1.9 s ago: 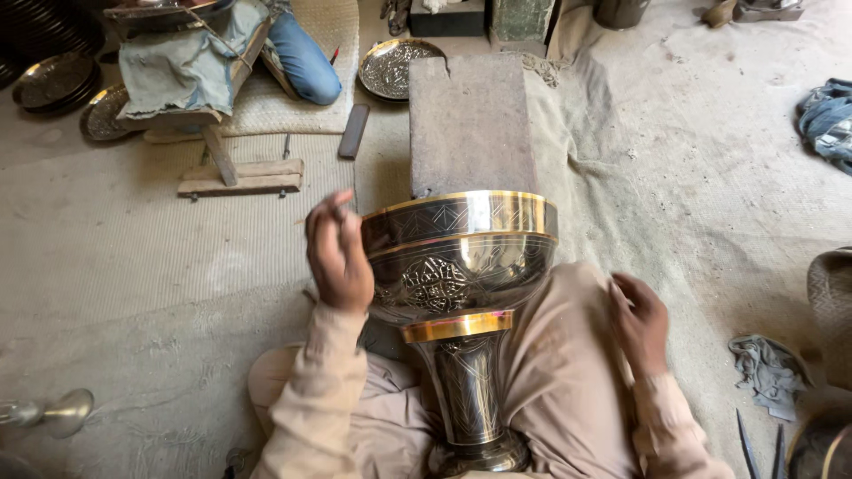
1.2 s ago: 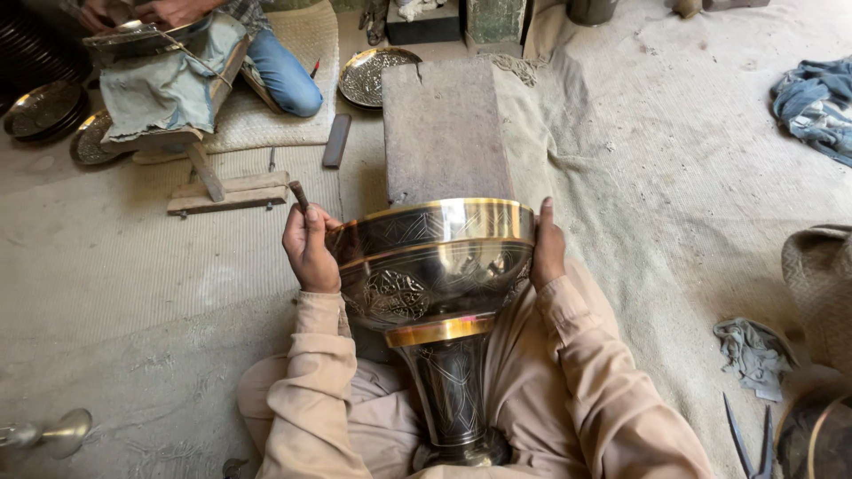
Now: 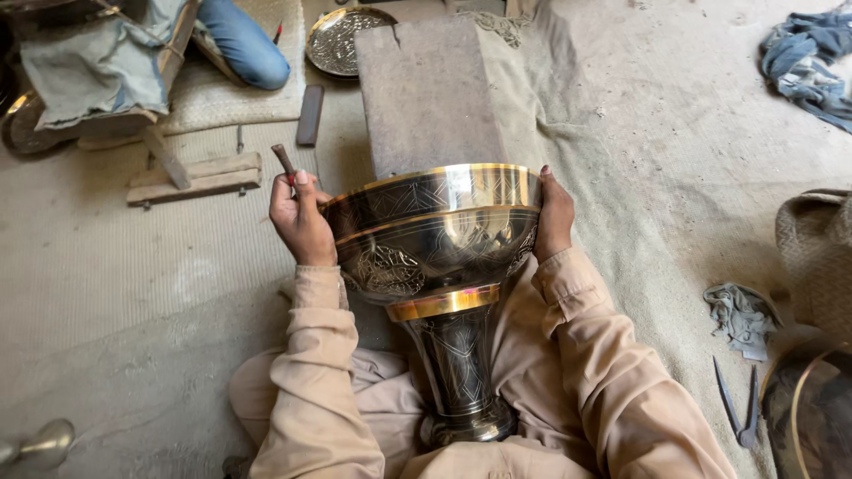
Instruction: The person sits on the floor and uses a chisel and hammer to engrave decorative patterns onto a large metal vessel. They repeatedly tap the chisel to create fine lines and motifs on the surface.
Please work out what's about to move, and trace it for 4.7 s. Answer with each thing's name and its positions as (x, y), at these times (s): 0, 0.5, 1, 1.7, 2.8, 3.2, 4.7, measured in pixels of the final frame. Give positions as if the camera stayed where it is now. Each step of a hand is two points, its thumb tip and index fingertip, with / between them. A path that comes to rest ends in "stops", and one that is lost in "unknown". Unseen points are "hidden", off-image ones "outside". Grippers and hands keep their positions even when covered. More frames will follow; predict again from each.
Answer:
large engraved black and gold metal vessel: (437, 266) (438, 262) (437, 260) (436, 278) (443, 288) stops
small chisel with red grip: (288, 168) (295, 164) (297, 166) (281, 196) (499, 236) (512, 248) (504, 259)
flat wooden mallet stick: hidden hidden hidden hidden (599, 280) (599, 283) (598, 299)
left hand: (300, 174)/(312, 185) (308, 162)/(314, 180) (310, 165)/(314, 183) (291, 199)/(302, 203) (487, 262)/(516, 213) (487, 271)/(530, 236) (474, 272)/(509, 250)
right hand: (551, 171)/(528, 190) (539, 199)/(544, 172) (526, 198)/(536, 166) (592, 266)/(596, 246) (596, 334)/(618, 283) (587, 338)/(622, 286) (580, 349)/(610, 300)

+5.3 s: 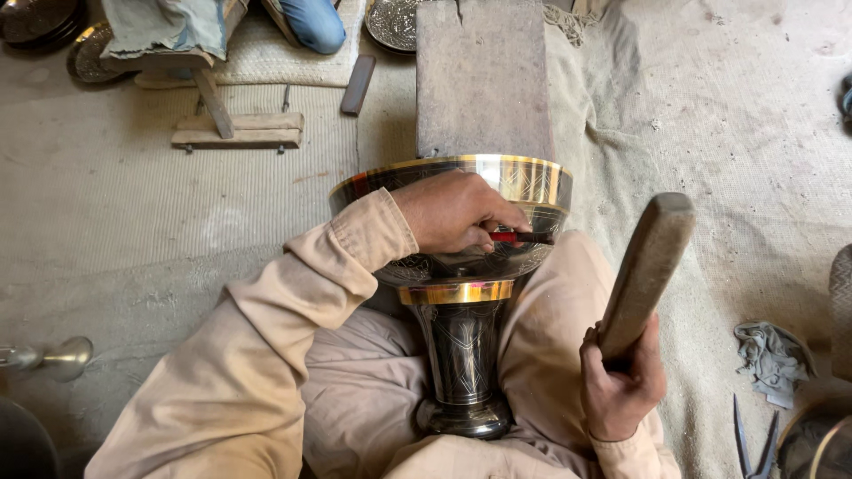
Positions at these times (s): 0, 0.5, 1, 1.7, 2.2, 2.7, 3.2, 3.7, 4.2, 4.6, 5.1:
small chisel with red grip: (515, 237) (512, 233) (502, 229) (536, 214) (531, 219) (493, 195) (442, 212) (471, 202) (501, 191) (531, 227) (543, 216)
flat wooden mallet stick: (639, 293) (598, 287) (586, 284) (640, 280) (645, 269) (635, 233) (609, 225) (603, 237) (642, 223) (648, 297) (630, 274)
left hand: (493, 246)/(530, 225) (487, 248)/(521, 227) (492, 244)/(528, 213) (515, 240)/(561, 206) (510, 235)/(546, 204) (493, 218)/(501, 178) (460, 215)/(442, 207) (451, 219)/(441, 216) (500, 219)/(511, 176) (505, 243)/(541, 221) (519, 238)/(561, 205)
right hand: (594, 334)/(638, 293) (591, 338)/(629, 295) (590, 343)/(620, 299) (611, 325)/(658, 281) (614, 320)/(645, 271) (671, 256)/(666, 206) (639, 219)/(578, 176) (597, 235)/(542, 187) (683, 268)/(682, 216) (630, 328)/(667, 291) (610, 321)/(654, 278)

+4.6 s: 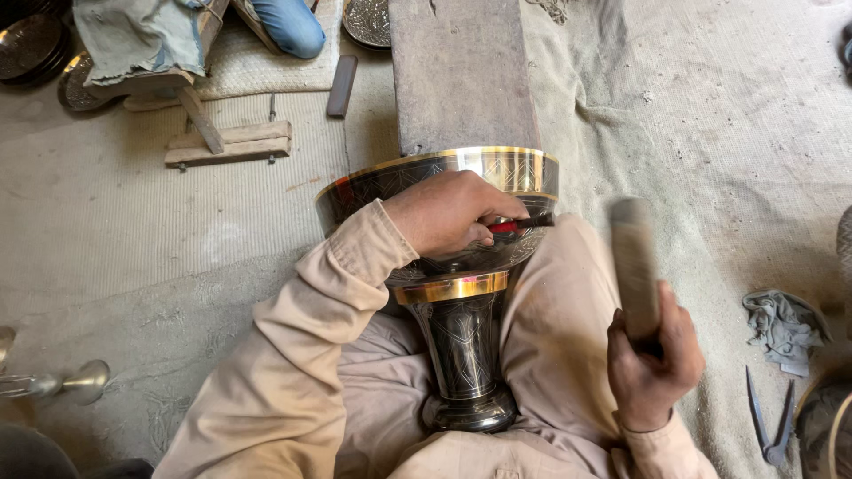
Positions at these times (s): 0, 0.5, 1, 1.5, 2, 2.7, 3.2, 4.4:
small chisel with red grip: (515, 225) (526, 213) (527, 218) (522, 226) (468, 189) (451, 207) (502, 223) (505, 213)
flat wooden mallet stick: (639, 286) (621, 263) (639, 270) (658, 285) (599, 277) (604, 233) (623, 269) (583, 270)
left hand: (491, 242)/(525, 217) (504, 237)/(543, 200) (502, 238)/(542, 208) (498, 242)/(536, 213) (476, 217)/(476, 175) (462, 225)/(454, 173) (485, 243)/(515, 205) (487, 231)/(521, 193)
right hand: (625, 318)/(656, 279) (605, 312)/(645, 266) (617, 314)/(656, 274) (614, 317)/(653, 285) (590, 328)/(617, 276) (643, 242)/(620, 206) (629, 311)/(650, 265) (598, 320)/(605, 270)

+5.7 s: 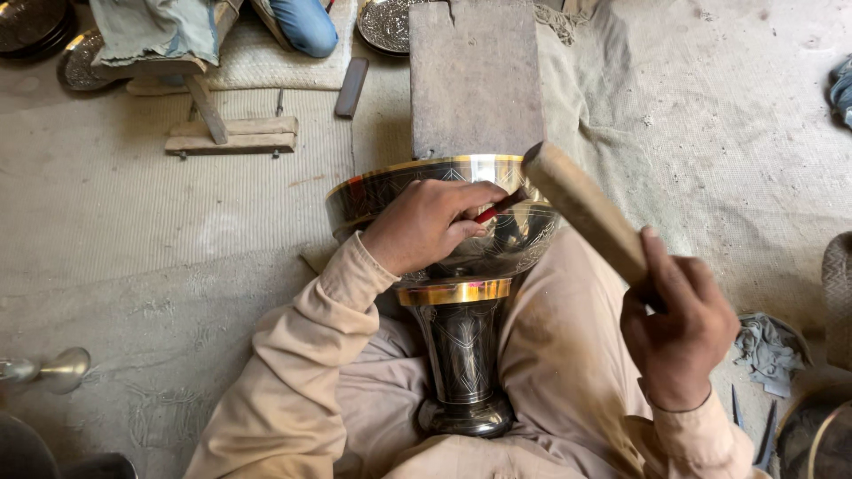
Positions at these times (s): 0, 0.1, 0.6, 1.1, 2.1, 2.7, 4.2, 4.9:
small chisel with red grip: (495, 209) (488, 206) (442, 208) (456, 203) (484, 193) (519, 230) (481, 196) (502, 219)
flat wooden mallet stick: (607, 233) (654, 224) (574, 191) (540, 231) (612, 224) (599, 254) (657, 201) (616, 255)
left hand: (487, 231)/(506, 190) (483, 227)/(494, 188) (460, 225)/(448, 205) (445, 233)/(434, 224) (490, 221)/(488, 180) (502, 245)/(536, 216) (483, 224)/(482, 187) (484, 239)/(518, 202)
right hand: (642, 285)/(654, 235) (649, 278)/(666, 222) (623, 209)/(597, 167) (572, 228)/(510, 182) (634, 273)/(645, 222) (617, 302)/(643, 262) (664, 259)/(678, 203) (603, 296)/(641, 257)

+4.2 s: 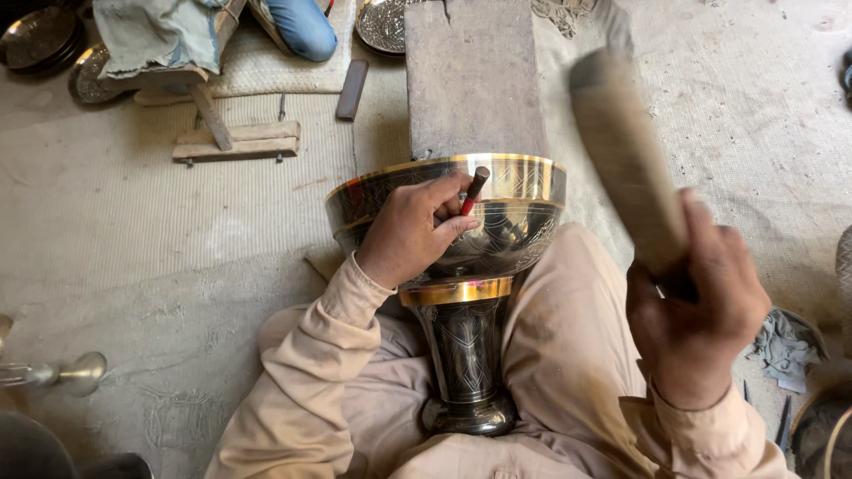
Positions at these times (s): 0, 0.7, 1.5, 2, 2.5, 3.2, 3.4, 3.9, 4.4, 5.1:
small chisel with red grip: (473, 194) (493, 217) (483, 218) (445, 214) (438, 217) (428, 221) (426, 222) (471, 221) (474, 226) (493, 218)
flat wooden mallet stick: (646, 193) (611, 249) (631, 240) (576, 193) (491, 225) (528, 233) (566, 219) (639, 233) (596, 256) (579, 263)
left hand: (476, 222)/(473, 185) (477, 237)/(509, 199) (471, 239)/(495, 199) (452, 233)/(446, 190) (425, 242)/(412, 232) (427, 242)/(415, 236) (443, 232)/(430, 221) (472, 241)/(475, 205) (472, 245)/(482, 205) (486, 241)/(507, 202)
right hand: (656, 252)/(666, 194) (599, 291)/(636, 250) (621, 288)/(635, 241) (618, 234)/(599, 183) (521, 227)/(467, 176) (482, 231)/(430, 190) (567, 208)/(528, 168) (659, 274)/(680, 231) (645, 293)/(640, 247) (586, 316)/(608, 264)

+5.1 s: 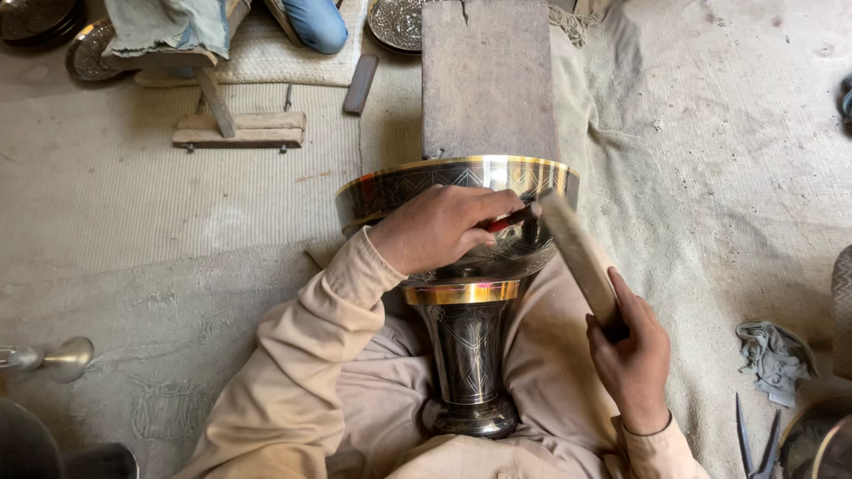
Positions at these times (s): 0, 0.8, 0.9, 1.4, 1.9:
small chisel with red grip: (507, 221) (516, 224) (514, 223) (509, 224) (453, 217)
flat wooden mallet stick: (586, 270) (638, 268) (611, 266) (615, 262) (601, 259)
left hand: (499, 243)/(522, 205) (496, 241)/(528, 207) (497, 242)/(528, 210) (494, 247)/(523, 211) (469, 240)/(464, 210)
right hand: (590, 323)/(616, 273) (618, 301)/(657, 260) (616, 308)/(640, 263) (620, 309)/(642, 266) (615, 306)/(631, 258)

